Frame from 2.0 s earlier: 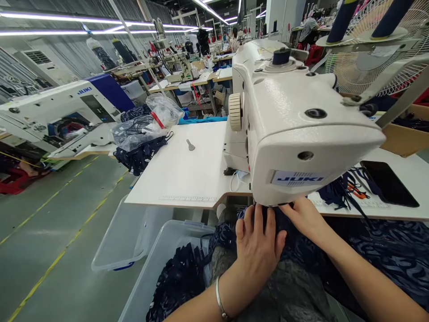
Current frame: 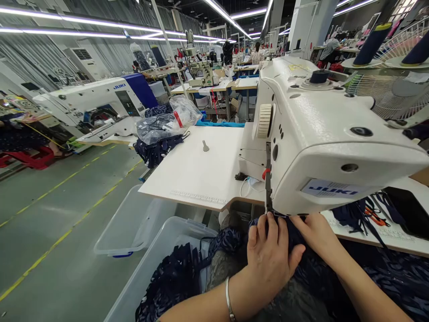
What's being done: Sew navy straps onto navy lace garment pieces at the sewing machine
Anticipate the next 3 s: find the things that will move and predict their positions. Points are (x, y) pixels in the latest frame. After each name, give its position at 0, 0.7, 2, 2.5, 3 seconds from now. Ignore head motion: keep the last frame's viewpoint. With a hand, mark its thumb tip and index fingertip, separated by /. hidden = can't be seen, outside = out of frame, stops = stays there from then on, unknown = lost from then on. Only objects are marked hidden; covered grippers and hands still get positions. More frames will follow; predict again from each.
navy lace bra piece: (244, 240) (248, 239) (276, 243) (284, 262) (287, 275)
left hand: (301, 244)/(282, 218) (299, 252)/(288, 225) (304, 272)/(291, 236) (295, 261)/(291, 253) (295, 262)/(288, 267)
right hand: (288, 210)/(292, 219) (295, 215)/(297, 220) (297, 238)/(295, 244) (298, 252)/(298, 267) (294, 258)/(298, 272)

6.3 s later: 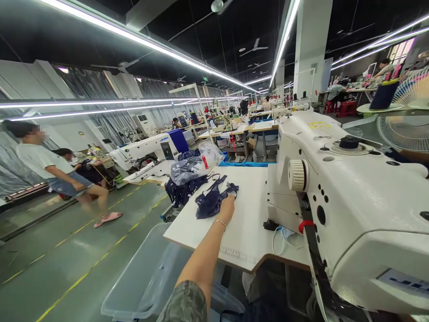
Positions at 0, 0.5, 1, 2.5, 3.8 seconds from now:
left hand: (238, 200)/(235, 196) (231, 187)/(227, 183) (248, 228)/(250, 230) outside outside

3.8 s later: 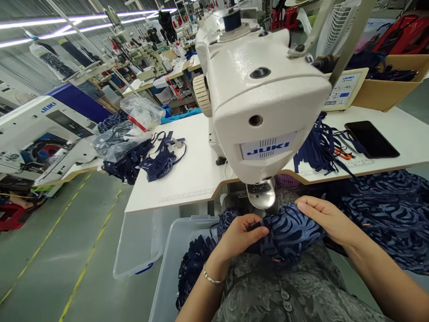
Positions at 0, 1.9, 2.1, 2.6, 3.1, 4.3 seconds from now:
navy lace bra piece: (282, 233) (269, 215) (270, 216) (264, 218) (265, 217) (250, 211)
navy strap: hidden (340, 99) (346, 108) (285, 171) (284, 172) (271, 186)
left hand: (269, 230)/(264, 235) (269, 210)/(268, 199) (263, 211)/(270, 201) (254, 211)/(263, 202) (255, 211)/(263, 200) (264, 214)/(271, 202)
right hand: (296, 204)/(294, 213) (355, 78)/(351, 93) (357, 98)/(345, 111) (278, 176)/(278, 179) (275, 180)/(276, 179) (267, 182)/(270, 183)

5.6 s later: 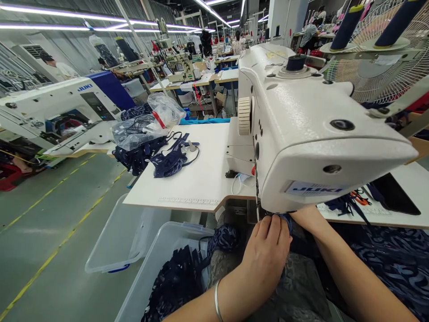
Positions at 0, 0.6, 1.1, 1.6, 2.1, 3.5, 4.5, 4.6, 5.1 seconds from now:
navy lace bra piece: (248, 235) (248, 234) (248, 235) (248, 237) (251, 238) (264, 241) (261, 255) (264, 251) (289, 266)
navy strap: hidden hidden hidden hidden hidden hidden outside outside (306, 239)
left hand: (289, 237)/(285, 219) (288, 237)/(284, 219) (287, 235)/(281, 218) (290, 239)/(281, 221) (287, 237)/(284, 221) (243, 238)/(235, 252) (211, 243)/(203, 250) (227, 248)/(209, 261) (274, 250)/(277, 250)
right hand: (274, 196)/(271, 196) (272, 194)/(272, 192) (270, 192)/(268, 190) (269, 193)/(266, 189) (275, 195)/(266, 188) (274, 196)/(263, 190) outside outside/(424, 221) (314, 232)/(305, 234)

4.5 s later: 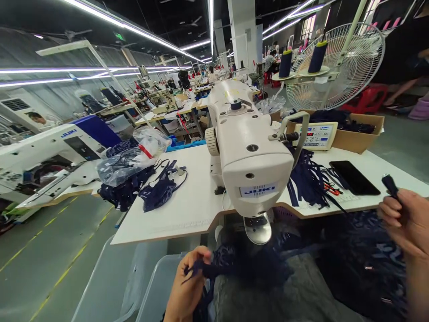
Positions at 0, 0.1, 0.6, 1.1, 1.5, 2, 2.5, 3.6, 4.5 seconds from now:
navy lace bra piece: (251, 263) (254, 259) (275, 266) (274, 269) (276, 271) (275, 276) (275, 277) (263, 263) (264, 263)
navy strap: (391, 190) (369, 195) (285, 237) (273, 243) (274, 243) (272, 249) (273, 250) (312, 206) (293, 242)
left hand: (202, 261)/(197, 273) (218, 263)/(203, 282) (259, 254)/(264, 254) (265, 243)/(266, 231) (269, 245)/(272, 246) (263, 247)/(272, 245) (262, 259)/(276, 249) (262, 253)/(253, 252) (272, 253)/(271, 245)
right hand: (391, 186)/(392, 204) (368, 191)/(368, 200) (289, 229)/(285, 233) (278, 241)/(274, 240) (277, 244)/(273, 246) (275, 244)/(272, 250) (278, 255)/(273, 263) (343, 173)/(334, 178) (282, 251)/(281, 255)

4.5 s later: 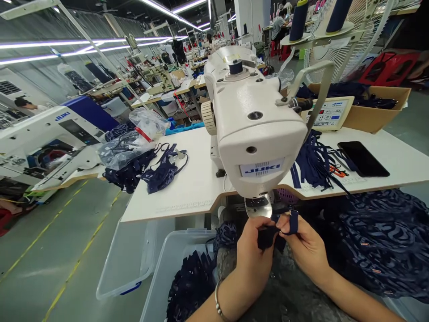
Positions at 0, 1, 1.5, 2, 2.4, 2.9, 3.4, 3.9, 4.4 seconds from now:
navy lace bra piece: (263, 240) (272, 242) (269, 241) (263, 243) (263, 243) (255, 232) (248, 223) stops
navy strap: (293, 222) (272, 213) (270, 213) (284, 219) (287, 222) (266, 206) (266, 202) hidden hidden
left hand: (271, 231)/(270, 224) (277, 232)/(270, 230) (274, 231)/(272, 232) (269, 235)/(272, 233) (269, 235)/(272, 231) (263, 221)/(257, 231) (261, 230)/(269, 219) (266, 221)/(267, 208) (267, 219)/(265, 202)
right hand: (282, 230)/(280, 233) (273, 213)/(277, 225) (273, 222)/(274, 229) (277, 233)/(279, 236) (277, 233)/(278, 236) (265, 213)/(264, 214) (263, 204)/(263, 197) (263, 188)/(260, 189) (262, 185)/(253, 181)

